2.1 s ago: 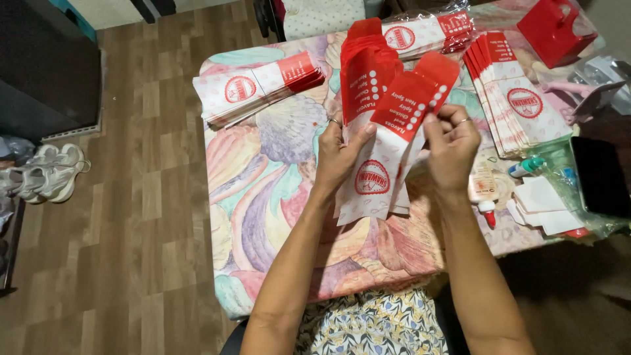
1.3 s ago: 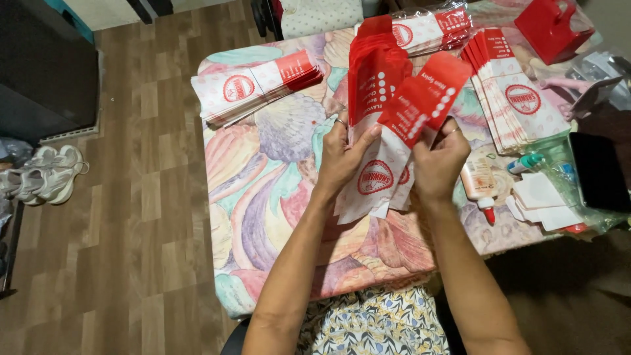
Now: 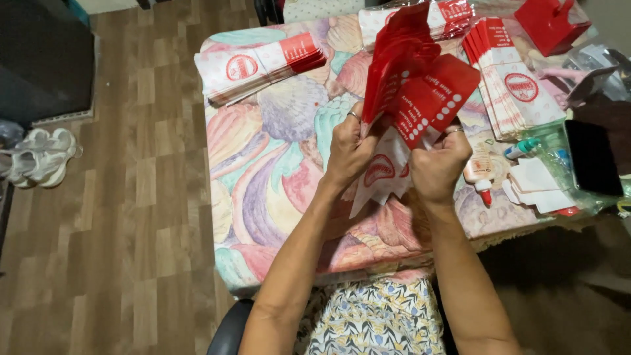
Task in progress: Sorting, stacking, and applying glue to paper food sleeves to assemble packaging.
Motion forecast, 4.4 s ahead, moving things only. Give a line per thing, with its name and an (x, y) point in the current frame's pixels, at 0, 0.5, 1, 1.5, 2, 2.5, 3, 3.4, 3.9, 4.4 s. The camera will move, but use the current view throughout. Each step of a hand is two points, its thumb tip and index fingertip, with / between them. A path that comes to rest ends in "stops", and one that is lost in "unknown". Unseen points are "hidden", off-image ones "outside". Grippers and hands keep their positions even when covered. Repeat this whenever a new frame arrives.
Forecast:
stack of red and white paper sleeves: (396, 99) (413, 122) (399, 116) (373, 99) (410, 87) (399, 98) (396, 98) (396, 98) (387, 94) (393, 114)
left hand: (387, 122)/(381, 117) (406, 143)/(394, 134) (382, 122)/(383, 115) (361, 107)/(361, 102) (399, 142)/(372, 85) (414, 169)/(360, 76) (397, 176)/(357, 82) (394, 151)/(345, 78) (393, 177)/(353, 85) (393, 166)/(350, 74)
right hand: (426, 148)/(430, 134) (412, 151)/(442, 142) (420, 141)/(440, 129) (412, 146)/(444, 104) (368, 150)/(393, 110) (380, 143)/(411, 89) (401, 150)/(450, 57) (395, 181)/(436, 15) (370, 164)/(404, 9) (461, 92)/(423, 11)

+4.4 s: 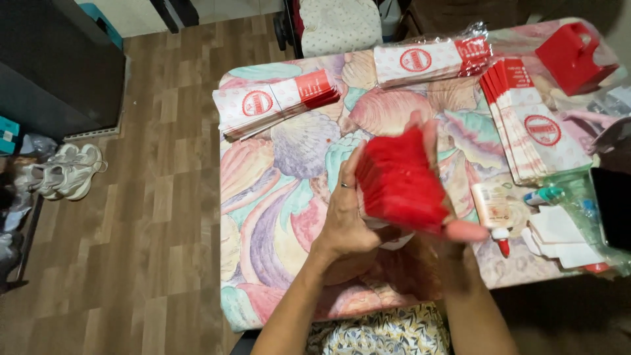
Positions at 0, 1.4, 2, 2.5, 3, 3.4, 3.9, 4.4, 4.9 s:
stack of red and white paper sleeves: (402, 185) (390, 163) (393, 170) stops
left hand: (403, 229)/(359, 137) (397, 210)/(388, 186) (404, 214)/(395, 196) (403, 214)/(393, 194) (408, 215)/(388, 186) (408, 214)/(391, 189) (407, 215)/(388, 186) (406, 213)/(386, 181) (410, 215)/(391, 190)
right hand: (472, 190)/(435, 89) (615, 215)/outside (589, 204)/outside (587, 187)/outside (581, 190)/outside (581, 189)/outside (584, 190)/outside (581, 196)/outside (577, 195)/outside

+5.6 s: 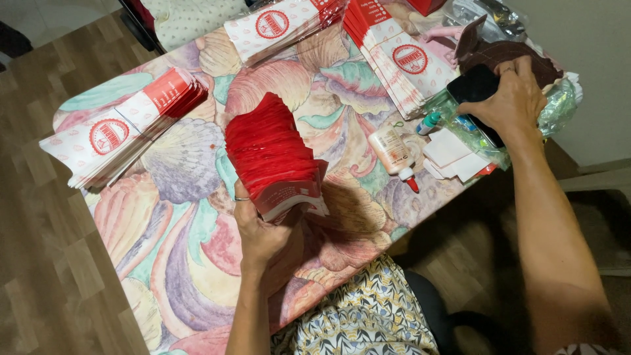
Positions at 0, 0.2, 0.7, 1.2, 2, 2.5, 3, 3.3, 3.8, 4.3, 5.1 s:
stack of red and white paper sleeves: (273, 160) (273, 160) (272, 159) (270, 157) (267, 157) (265, 157) (259, 159) (258, 158) (259, 159) (253, 157) (276, 151)
black smartphone: (480, 105) (479, 105) (481, 106) (482, 108) (497, 102) (496, 115) (483, 130) (468, 138) (454, 154) (434, 186) (379, 205)
left hand: (302, 201)/(274, 183) (303, 201)/(272, 182) (301, 200)/(278, 186) (303, 200)/(281, 188) (297, 199)/(272, 180) (292, 196)/(289, 189) (291, 203)/(277, 191) (300, 200)/(286, 188) (298, 203)/(272, 186) (284, 204)/(259, 186) (303, 200)/(257, 166)
right hand: (454, 111)/(497, 75) (455, 111)/(496, 73) (454, 110)/(490, 81) (453, 108)/(491, 82) (466, 104)/(517, 78) (466, 107)/(516, 92) (462, 111)/(504, 133) (448, 150)/(522, 128) (427, 176)/(478, 157) (413, 211)/(462, 183) (370, 238)/(400, 198)

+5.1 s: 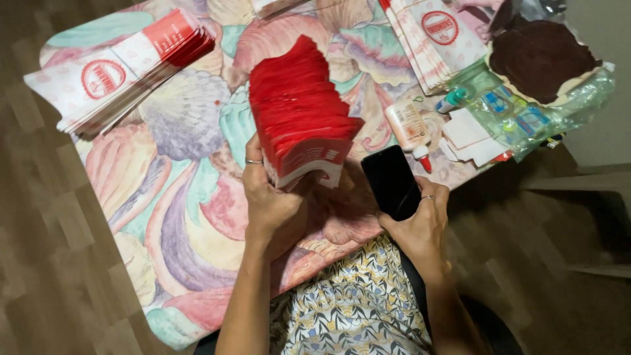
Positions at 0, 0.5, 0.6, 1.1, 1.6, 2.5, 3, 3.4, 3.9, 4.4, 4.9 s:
stack of red and white paper sleeves: (299, 113) (307, 112) (308, 112) (310, 110) (314, 111) (318, 118) (318, 117) (314, 118) (311, 112) (309, 122) (303, 120)
left hand: (321, 170)/(276, 128) (319, 171)/(270, 126) (318, 171)/(270, 126) (318, 170)/(269, 125) (322, 169)/(270, 124) (312, 161)/(268, 124) (311, 160)/(269, 125) (313, 163)/(268, 126) (316, 171)/(269, 133) stops
right hand: (381, 218)/(417, 180) (373, 213)/(409, 179) (372, 211)/(410, 179) (359, 194)/(401, 162) (358, 188)/(401, 160) (360, 183)/(398, 160) (358, 182)/(397, 160) (357, 183)/(398, 159) (377, 209)/(409, 164) (425, 184)/(420, 164) (380, 223)/(421, 181)

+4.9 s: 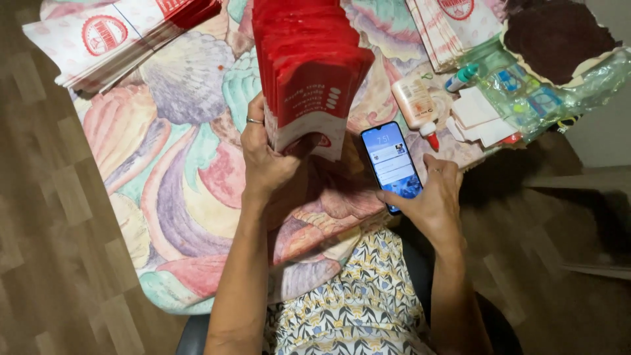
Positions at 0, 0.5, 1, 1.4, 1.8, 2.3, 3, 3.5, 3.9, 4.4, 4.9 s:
stack of red and white paper sleeves: (309, 77) (295, 77) (297, 81) (310, 82) (315, 83) (317, 87) (317, 86) (317, 82) (318, 82) stops
left hand: (318, 136)/(278, 91) (309, 136)/(282, 106) (313, 133)/(285, 106) (311, 122)/(281, 93) (308, 120)/(279, 86) (315, 130)/(276, 88) (313, 130)/(276, 90) (308, 123)/(275, 87) stops
right hand: (381, 198)/(426, 158) (381, 200)/(418, 155) (383, 198)/(417, 150) (377, 197)/(412, 153) (366, 169)/(408, 135) (363, 163)/(401, 131) (365, 159)/(401, 132) (369, 169)/(406, 133) (367, 167)/(405, 134) (363, 156)/(400, 131) (362, 153)/(401, 133)

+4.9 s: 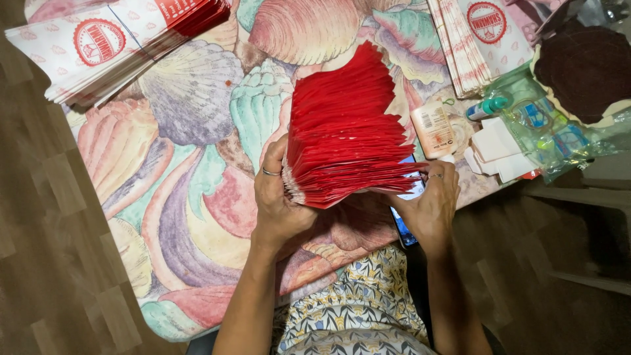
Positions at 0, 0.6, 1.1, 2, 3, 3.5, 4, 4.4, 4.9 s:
stack of red and white paper sleeves: (347, 131) (345, 135) (339, 134) (337, 129) (334, 128) (323, 133) (309, 129) (310, 126) (335, 148)
black smartphone: (410, 197) (410, 203) (406, 202) (406, 201) (408, 203) (424, 211) (612, 104) (624, 100) (624, 100)
left hand: (330, 175)/(296, 139) (327, 175)/(295, 139) (330, 177)/(293, 136) (322, 173)/(294, 141) (335, 186)/(298, 146) (337, 186)/(304, 152) (323, 182)/(315, 172) (330, 181)/(327, 177) (346, 218)/(310, 131)
right hand: (377, 187)/(420, 169) (401, 209)/(429, 178) (439, 219)/(443, 202) (426, 205)/(440, 204) (390, 247)/(433, 203) (416, 258)/(439, 217) (558, 133)/(594, 131) (510, 140)/(569, 124) (319, 232)/(313, 181)

